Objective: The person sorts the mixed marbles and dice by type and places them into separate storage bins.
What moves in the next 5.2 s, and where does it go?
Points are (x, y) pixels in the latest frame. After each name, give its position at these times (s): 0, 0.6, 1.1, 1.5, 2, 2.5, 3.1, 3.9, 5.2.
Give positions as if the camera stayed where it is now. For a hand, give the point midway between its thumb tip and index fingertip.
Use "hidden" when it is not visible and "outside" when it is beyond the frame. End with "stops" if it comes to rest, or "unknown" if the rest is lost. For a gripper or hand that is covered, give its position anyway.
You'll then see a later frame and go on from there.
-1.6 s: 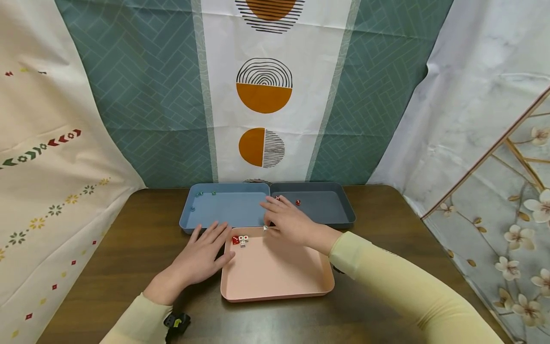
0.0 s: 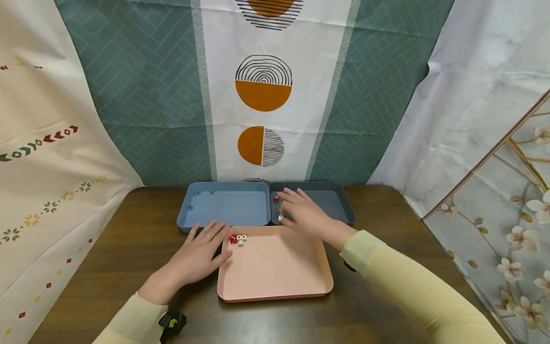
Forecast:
small white die: (280, 218) (288, 208) (297, 200) (304, 197) (311, 196) (309, 198) (309, 198) (309, 198) hidden
right hand: (280, 221) (288, 212) (297, 204) (304, 200) stops

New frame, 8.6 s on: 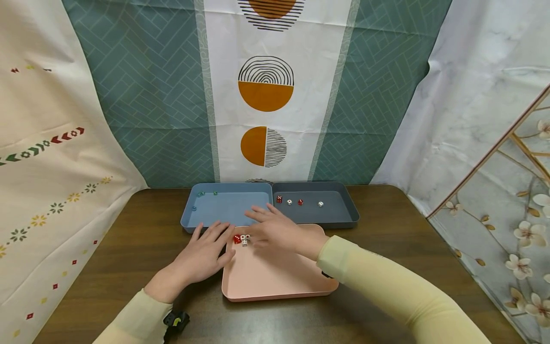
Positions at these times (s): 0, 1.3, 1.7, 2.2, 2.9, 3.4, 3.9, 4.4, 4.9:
small white die: (247, 237) (252, 240) (253, 243) (254, 242) (261, 235) (270, 226) (278, 216) (288, 206) (299, 200)
right hand: (241, 238) (242, 240) (245, 242) (251, 245) (262, 237) (270, 229) (278, 219) (288, 210) (298, 204)

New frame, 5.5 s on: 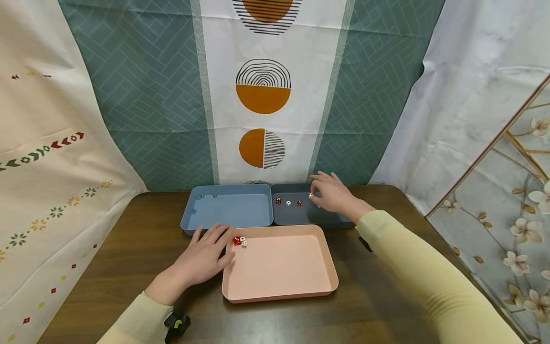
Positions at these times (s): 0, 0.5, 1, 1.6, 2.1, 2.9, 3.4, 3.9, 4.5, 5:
small white die: (310, 195) (313, 194) (312, 194) (308, 195) (307, 195) (315, 214) stops
right hand: (310, 199) (313, 198) (311, 199) (310, 200) (308, 201) (308, 199) (296, 200) (277, 208) (262, 222) (251, 235)

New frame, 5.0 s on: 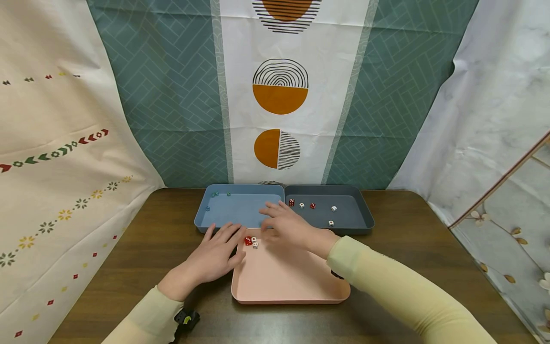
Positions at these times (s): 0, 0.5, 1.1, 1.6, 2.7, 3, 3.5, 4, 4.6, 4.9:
small white die: (255, 245) (255, 245) (255, 245) (255, 245) (259, 237) (268, 232) (278, 223) (296, 210) (312, 204) (316, 203)
right hand: (263, 237) (257, 245) (254, 250) (247, 243) (258, 240) (266, 235) (277, 226) (295, 214) (311, 208) (315, 207)

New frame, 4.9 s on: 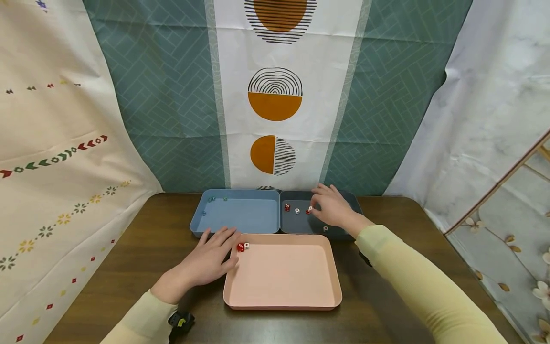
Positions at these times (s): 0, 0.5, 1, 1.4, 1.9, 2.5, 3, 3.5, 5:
right hand: (310, 212) (316, 212) (317, 213) (318, 214) (317, 211) (304, 213) (293, 217) (281, 226) (259, 246)

